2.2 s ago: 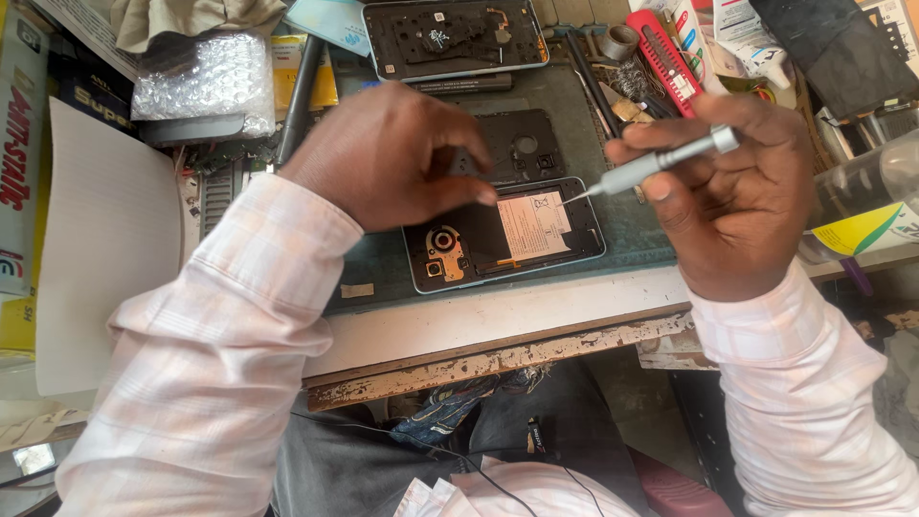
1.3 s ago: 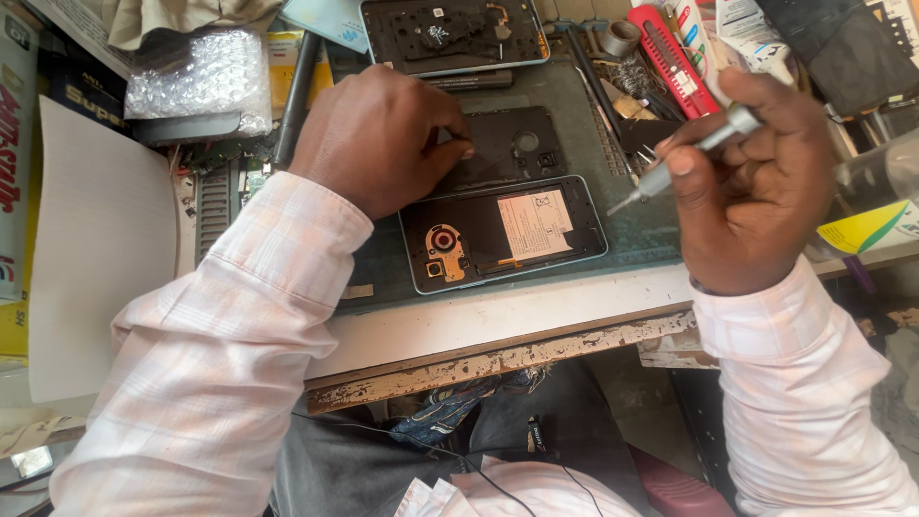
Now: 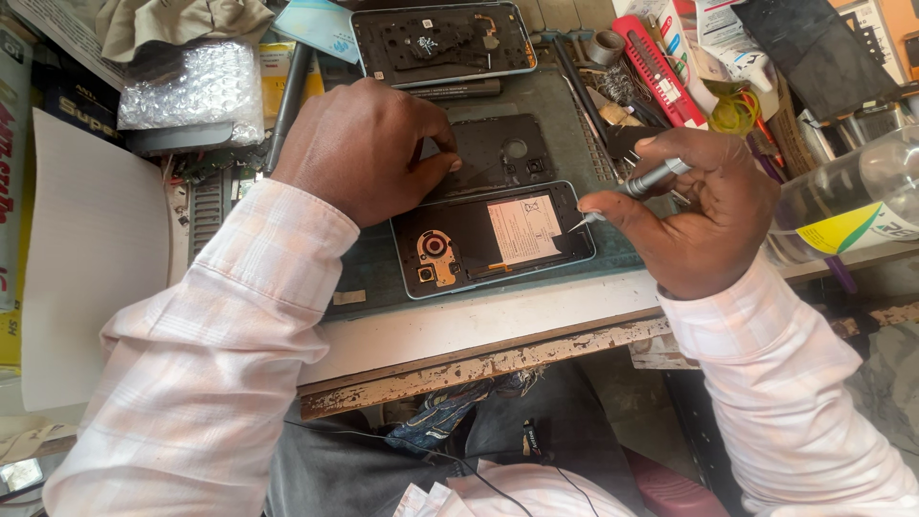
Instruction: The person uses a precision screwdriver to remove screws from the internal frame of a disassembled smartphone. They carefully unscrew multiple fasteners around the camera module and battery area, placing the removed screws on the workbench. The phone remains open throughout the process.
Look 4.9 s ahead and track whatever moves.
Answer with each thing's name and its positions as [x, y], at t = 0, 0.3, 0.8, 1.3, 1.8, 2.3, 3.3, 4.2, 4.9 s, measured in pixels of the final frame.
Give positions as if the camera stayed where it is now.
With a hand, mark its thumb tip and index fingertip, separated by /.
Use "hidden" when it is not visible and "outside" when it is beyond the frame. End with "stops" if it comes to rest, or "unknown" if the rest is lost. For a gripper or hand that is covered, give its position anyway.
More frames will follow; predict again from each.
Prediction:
silver precision screwdriver: [632, 190] [632, 190] [616, 189] [615, 188] [613, 190] [616, 187] [622, 184] [614, 187] [614, 199]
right hand: [591, 205]/[659, 147] [584, 203]/[653, 151] [596, 201]/[607, 132] [602, 207]/[615, 143] [603, 210]/[616, 142] [610, 205]/[627, 133] [601, 195]/[627, 119] [613, 212]/[628, 139] [596, 220]/[619, 143]

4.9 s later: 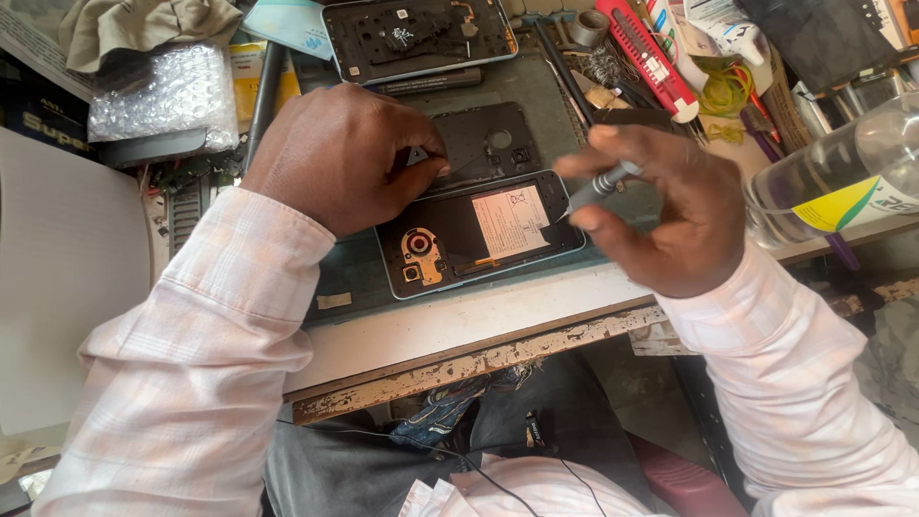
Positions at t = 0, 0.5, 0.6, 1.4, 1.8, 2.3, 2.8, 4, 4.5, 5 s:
silver precision screwdriver: [599, 188] [603, 183] [602, 185] [623, 160] [590, 185] [652, 154] [618, 187] [621, 201] stops
left hand: [435, 165]/[432, 154] [433, 166]/[433, 153] [434, 165]/[432, 153] [465, 189]/[463, 164] [480, 218]/[494, 196] [431, 151]/[436, 141] [428, 159]/[428, 146] [452, 214]/[428, 177] stops
right hand: [582, 210]/[600, 131] [595, 200]/[614, 119] [581, 207]/[608, 117] [618, 178]/[661, 106] [593, 194]/[640, 163] [637, 156]/[691, 79] [598, 197]/[624, 122] [595, 208]/[612, 143] [594, 210]/[604, 141] [605, 213]/[607, 147]

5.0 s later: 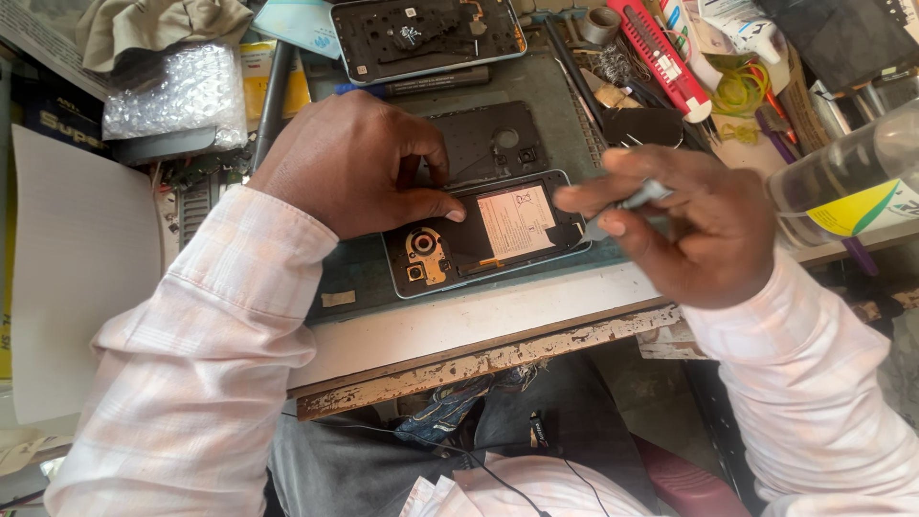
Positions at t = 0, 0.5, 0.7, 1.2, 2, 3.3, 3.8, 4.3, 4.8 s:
silver precision screwdriver: [626, 205] [622, 198] [618, 209] [632, 202] [624, 197] [623, 199] [639, 184] [612, 198] [669, 162]
left hand: [455, 213]/[433, 177] [456, 214]/[432, 180] [451, 212]/[431, 179] [455, 212]/[434, 178] [452, 213]/[432, 175] [451, 212]/[429, 176] [461, 202]/[438, 172] [489, 227]/[493, 211] [438, 160]/[436, 159]
right hand: [611, 212]/[614, 145] [610, 215]/[612, 144] [597, 240]/[604, 149] [618, 210]/[622, 146] [609, 214]/[610, 135] [616, 223]/[624, 136] [627, 202]/[677, 80] [601, 214]/[645, 170] [644, 171]/[722, 101]

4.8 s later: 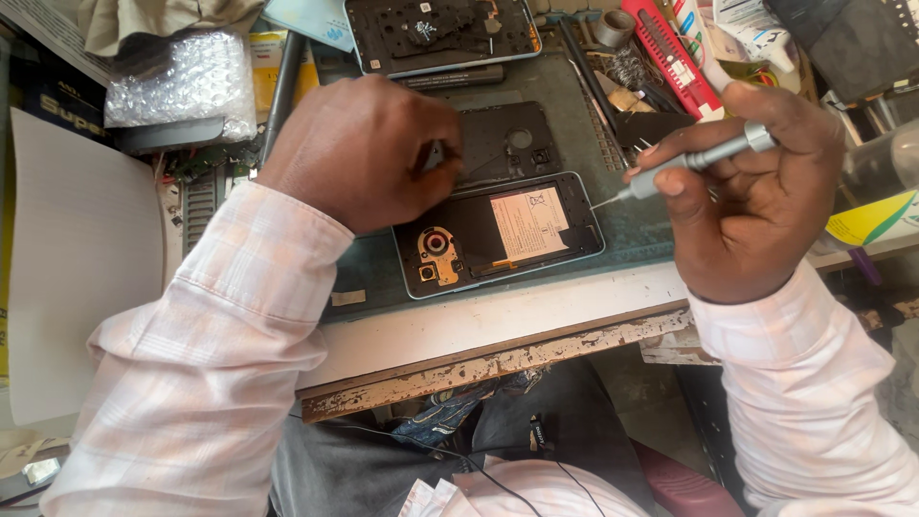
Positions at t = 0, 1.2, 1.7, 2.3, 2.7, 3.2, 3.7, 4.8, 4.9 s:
silver precision screwdriver: [686, 164] [701, 150] [710, 150] [730, 148] [715, 151] [688, 153] [524, 162] [526, 248] [528, 250]
open smartphone with white battery label: [498, 236] [507, 231] [511, 231] [512, 230] [512, 225] [535, 227] [516, 234] stops
left hand: [447, 157]/[444, 155] [455, 291]/[406, 216] [462, 287]/[425, 185] [456, 293]/[433, 181] [459, 283]/[425, 195] [489, 283]/[465, 185] [412, 208]/[363, 168] [418, 238]/[357, 187] [417, 240]/[358, 188]
right hand: [659, 173]/[743, 102] [675, 158]/[748, 91] [682, 155]/[763, 82] [696, 154]/[782, 87] [687, 157]/[771, 91] [663, 159]/[735, 93] [506, 189]/[504, 84] [504, 298]/[513, 213] [510, 292]/[516, 221]

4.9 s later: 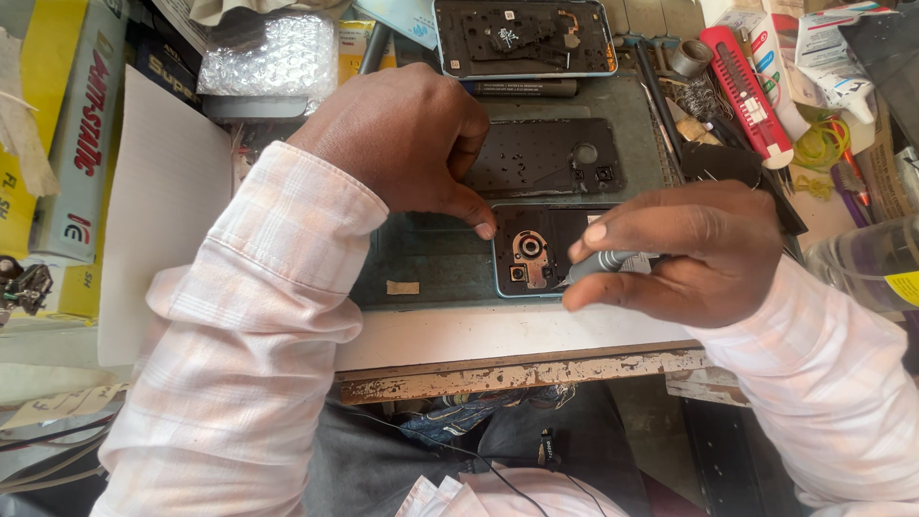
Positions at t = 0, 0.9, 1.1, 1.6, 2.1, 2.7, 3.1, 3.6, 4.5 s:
silver precision screwdriver: [605, 261] [580, 280] [594, 251] [605, 251] [595, 262] [590, 255] [593, 257] [601, 240] [593, 248]
left hand: [481, 235]/[433, 177] [473, 230]/[433, 164] [480, 231]/[433, 166] [490, 231]/[445, 168] [493, 231]/[448, 168] [496, 233]/[453, 172] [498, 235]/[458, 174] [499, 230]/[457, 171] [492, 234]/[448, 180]
right hand: [577, 300]/[601, 231] [582, 312]/[571, 251] [582, 262]/[573, 182] [603, 273]/[574, 213] [612, 286]/[582, 227] [586, 271]/[567, 196] [593, 279]/[560, 207] [599, 252]/[569, 187] [623, 234]/[557, 184]

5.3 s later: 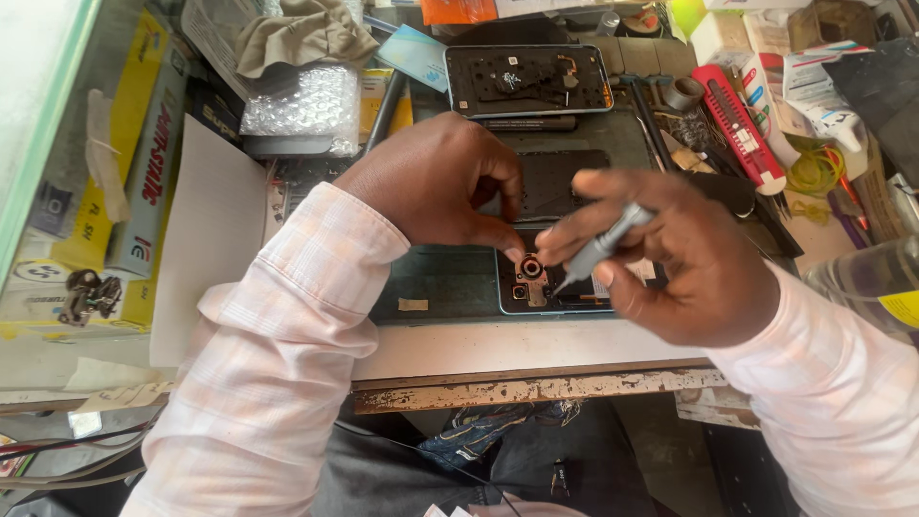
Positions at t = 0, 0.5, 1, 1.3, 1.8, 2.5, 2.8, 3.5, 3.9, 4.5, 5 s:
silver precision screwdriver: [600, 247] [642, 175] [628, 194] [593, 225] [591, 218] [591, 229] [585, 227] [584, 229] [587, 223] [588, 233] [590, 218]
left hand: [516, 257]/[505, 223] [534, 228]/[527, 212] [513, 185]/[492, 169] [497, 238]/[471, 202] [496, 241]/[475, 202] [494, 241]/[474, 202] [497, 239]/[476, 200] [496, 238]/[476, 201] [495, 240]/[475, 200] [497, 203]/[464, 181] [499, 204]/[468, 183]
right hand: [599, 272]/[584, 180] [624, 199]/[669, 105] [604, 215]/[644, 110] [576, 245]/[585, 157] [574, 239]/[584, 155] [557, 258]/[592, 193] [561, 247]/[574, 176] [579, 240]/[568, 183] [582, 249]/[571, 173] [553, 261]/[566, 190] [576, 232]/[565, 166]

